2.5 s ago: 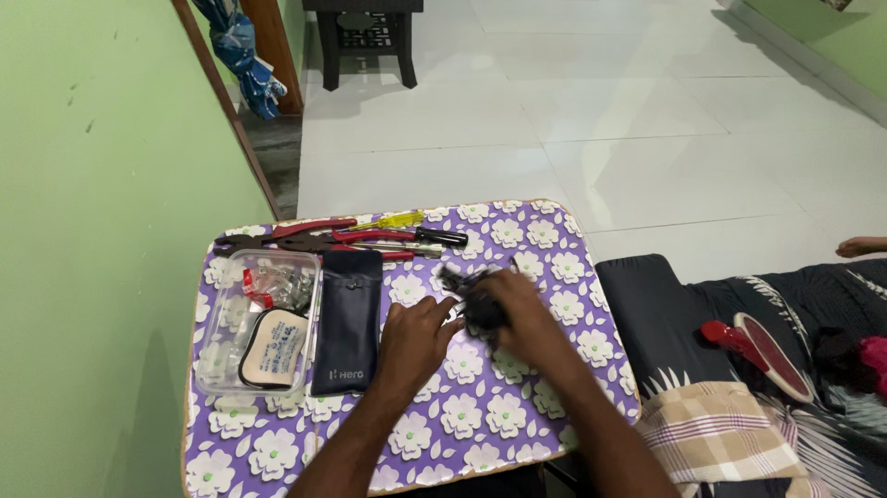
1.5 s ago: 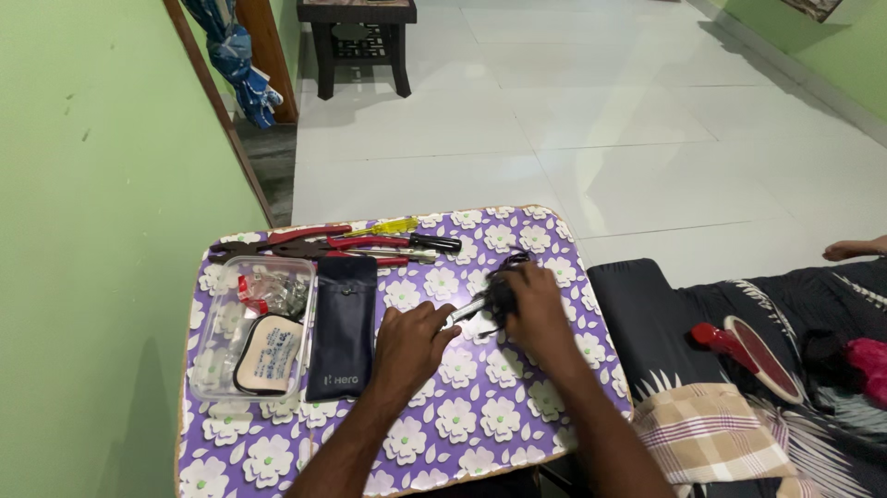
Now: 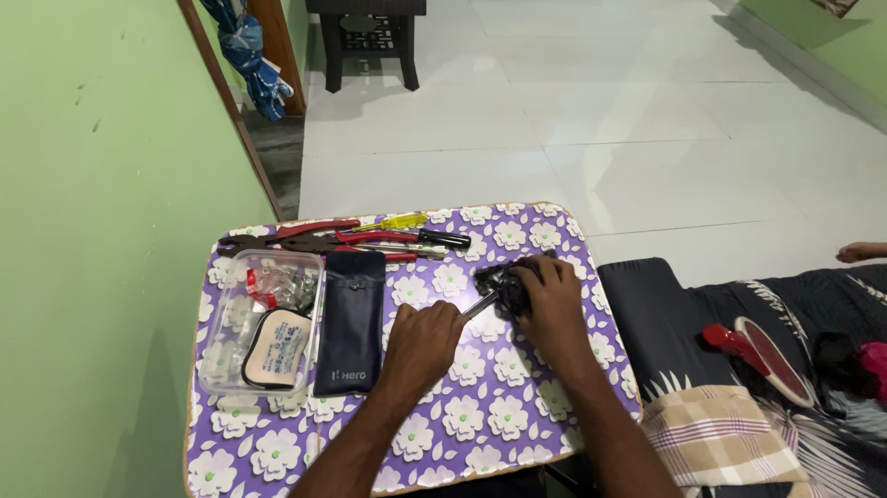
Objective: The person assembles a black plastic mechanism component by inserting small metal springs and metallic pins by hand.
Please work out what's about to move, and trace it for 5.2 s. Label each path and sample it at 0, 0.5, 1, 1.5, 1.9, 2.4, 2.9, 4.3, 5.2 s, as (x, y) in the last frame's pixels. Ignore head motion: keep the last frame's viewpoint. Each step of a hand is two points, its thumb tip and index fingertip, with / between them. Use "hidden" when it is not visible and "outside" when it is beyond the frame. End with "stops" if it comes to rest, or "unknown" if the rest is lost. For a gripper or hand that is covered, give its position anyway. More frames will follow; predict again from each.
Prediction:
black frayed cleaning rag: (507, 286) (494, 293) (479, 313) stops
larger silver open-end wrench: (478, 307) (466, 307) (461, 301) (455, 295) (472, 241) (462, 226) (443, 224) (477, 243) (477, 243)
left hand: (463, 320)/(452, 329) (459, 313)/(450, 323) (450, 305)/(450, 311) (438, 297)/(443, 311) (437, 296)/(417, 260) (402, 344)/(390, 306) (400, 337)/(360, 293) (394, 340)/(353, 298) (395, 340)/(353, 299)
right hand: (515, 309)/(502, 273) (506, 318)/(500, 273) (500, 332)/(483, 294) (483, 294)/(471, 271) (500, 248)/(495, 240) (487, 231)/(482, 224) (461, 231)/(456, 218) (372, 284)/(380, 290) (382, 289)/(379, 295)

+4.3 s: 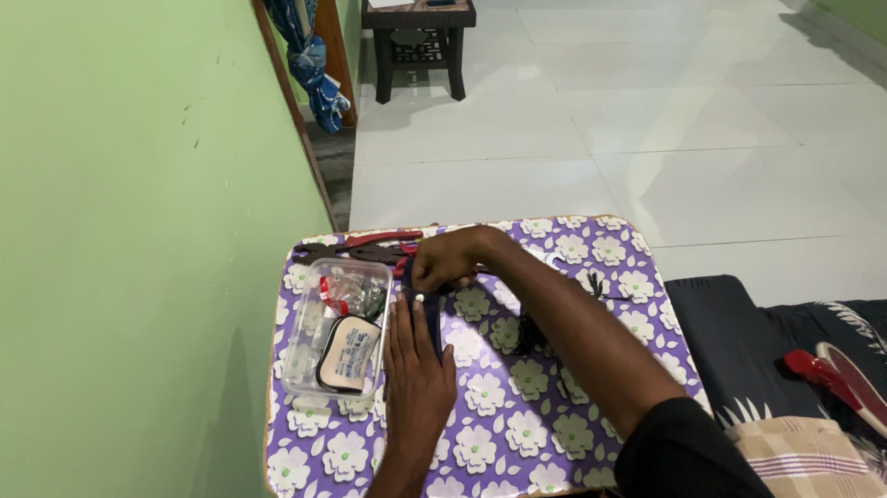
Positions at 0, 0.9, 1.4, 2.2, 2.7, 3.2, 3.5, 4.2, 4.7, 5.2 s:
black frayed cleaning rag: (534, 332) (534, 332) (534, 332) (534, 332) (567, 325) (541, 321) (592, 319) (541, 324) (567, 319) (544, 328)
slim silver open-end wrench: hidden hidden (469, 247) (529, 303) (518, 293) (527, 308) (532, 317) (530, 323) stops
left hand: (449, 348)/(411, 305) (449, 348)/(411, 306) (449, 350)/(427, 303) (506, 307)/(510, 304) (509, 311)/(506, 296) (509, 335)/(501, 332) (523, 336)/(520, 317) (514, 343)/(514, 316) (522, 339)/(520, 321) (517, 339)/(515, 325)
right hand: (426, 292)/(433, 299) (435, 297)/(431, 303) (493, 219)/(490, 212) (549, 283)/(546, 274) (535, 355)/(558, 296) (555, 341)/(533, 302) (599, 322)/(589, 307) (532, 348)/(522, 307) (563, 322)/(548, 294) (545, 336)/(524, 313)

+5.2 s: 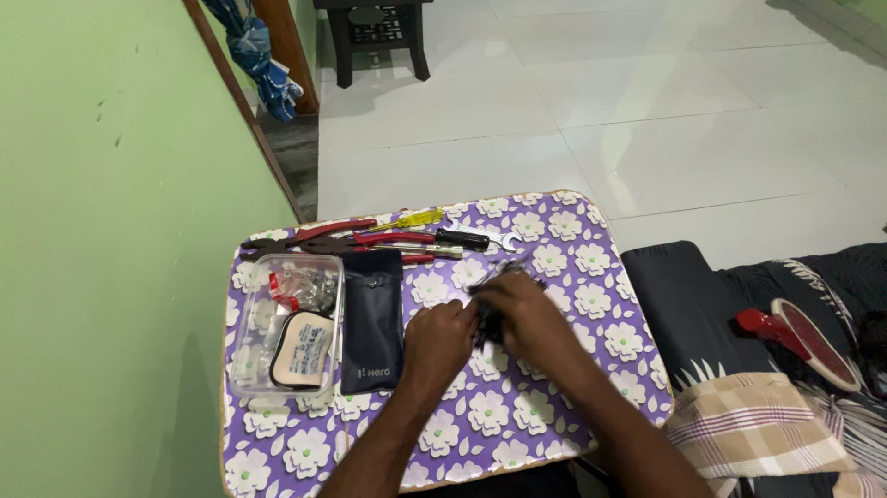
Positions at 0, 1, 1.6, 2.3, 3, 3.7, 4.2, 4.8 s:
black frayed cleaning rag: (492, 307) (514, 293) (495, 318) (499, 290) (509, 305) (530, 341) (495, 280) (518, 297)
left hand: (479, 316)/(477, 302) (479, 315)/(476, 304) (479, 319)/(475, 304) (478, 316)/(475, 296) (484, 319)/(485, 301) (483, 321)/(482, 302) (472, 326)/(468, 321) (483, 320)/(481, 302)
right hand: (505, 312)/(483, 290) (525, 290)/(511, 267) (511, 308)/(495, 285) (507, 302)/(500, 263) (516, 309)/(503, 284) (525, 314)/(518, 299) (490, 325)/(476, 285) (525, 306)/(516, 279)

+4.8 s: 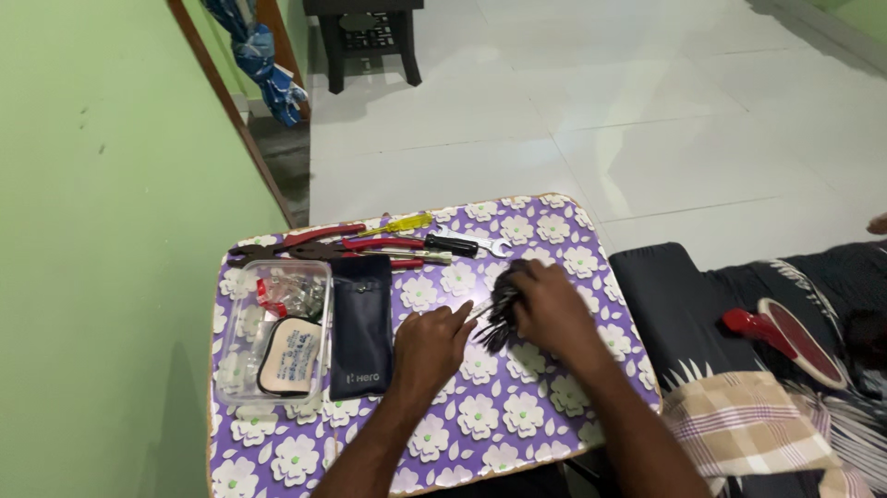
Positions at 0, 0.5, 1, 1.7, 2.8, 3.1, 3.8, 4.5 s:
black frayed cleaning rag: (504, 302) (474, 324) (491, 301) (478, 309) (486, 316) (484, 309) (495, 312) (508, 292)
slim silver open-end wrench: (480, 314) (470, 313) (461, 313) hidden (463, 318) (464, 318) (467, 316) (475, 310)
left hand: (472, 326)/(470, 308) (458, 327)/(458, 321) (464, 321)/(462, 297) (466, 323)/(464, 318) (465, 327)/(468, 305) (469, 324)/(468, 309) stops
right hand: (514, 311)/(504, 284) (491, 322)/(485, 296) (498, 309)/(493, 277) (498, 313)/(470, 294) (505, 309)/(479, 289) (502, 303)/(476, 287) (512, 311)/(479, 293) (517, 296)/(502, 268)

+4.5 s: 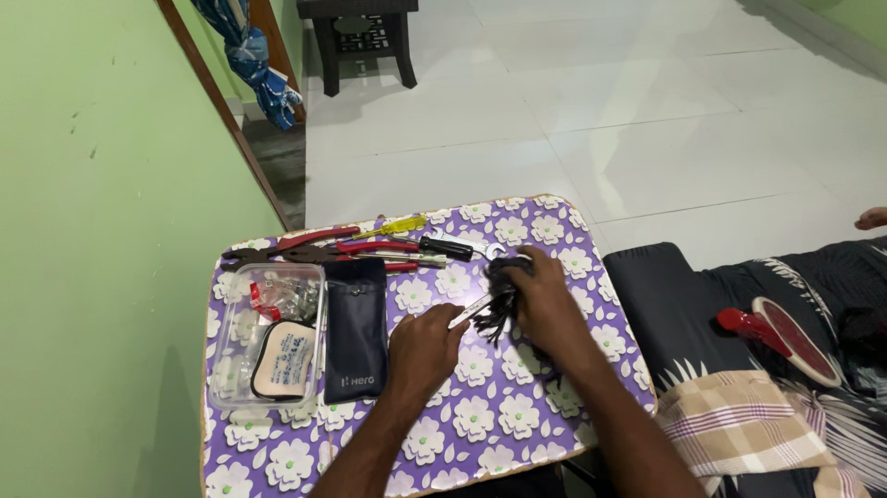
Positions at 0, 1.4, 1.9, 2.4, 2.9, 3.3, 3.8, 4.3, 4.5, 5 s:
black frayed cleaning rag: (503, 293) (477, 325) (510, 301) (480, 306) (492, 295) (494, 297) (506, 292) (476, 305) (476, 304) (525, 291)
slim silver open-end wrench: (470, 311) (455, 322) (471, 311) (458, 321) (463, 310) (465, 311) (471, 307) (459, 313) (457, 310) (472, 300)
right hand: (512, 298)/(497, 270) (497, 315)/(473, 294) (519, 304)/(499, 281) (502, 321)/(479, 289) (516, 300)/(499, 275) (516, 297)/(505, 271) (524, 300)/(510, 266) (502, 315)/(478, 287) (507, 311)/(479, 284) (537, 283)/(518, 259)

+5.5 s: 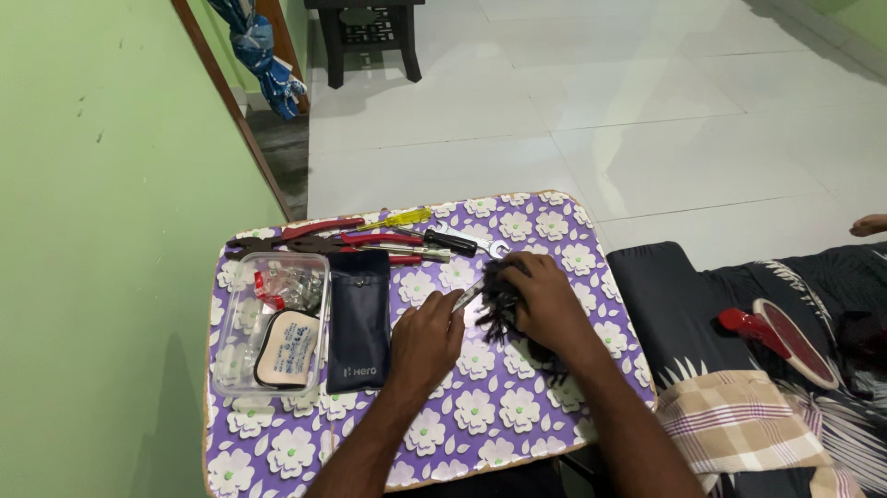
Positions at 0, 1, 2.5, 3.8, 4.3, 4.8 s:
black frayed cleaning rag: (502, 297) (502, 295) (501, 291) (484, 319) (494, 307) (504, 299)
right hand: (521, 301)/(498, 275) (519, 301)/(503, 272) (502, 293)/(499, 271) (498, 311)/(482, 289) (511, 303)/(489, 281) (515, 297)/(496, 272)

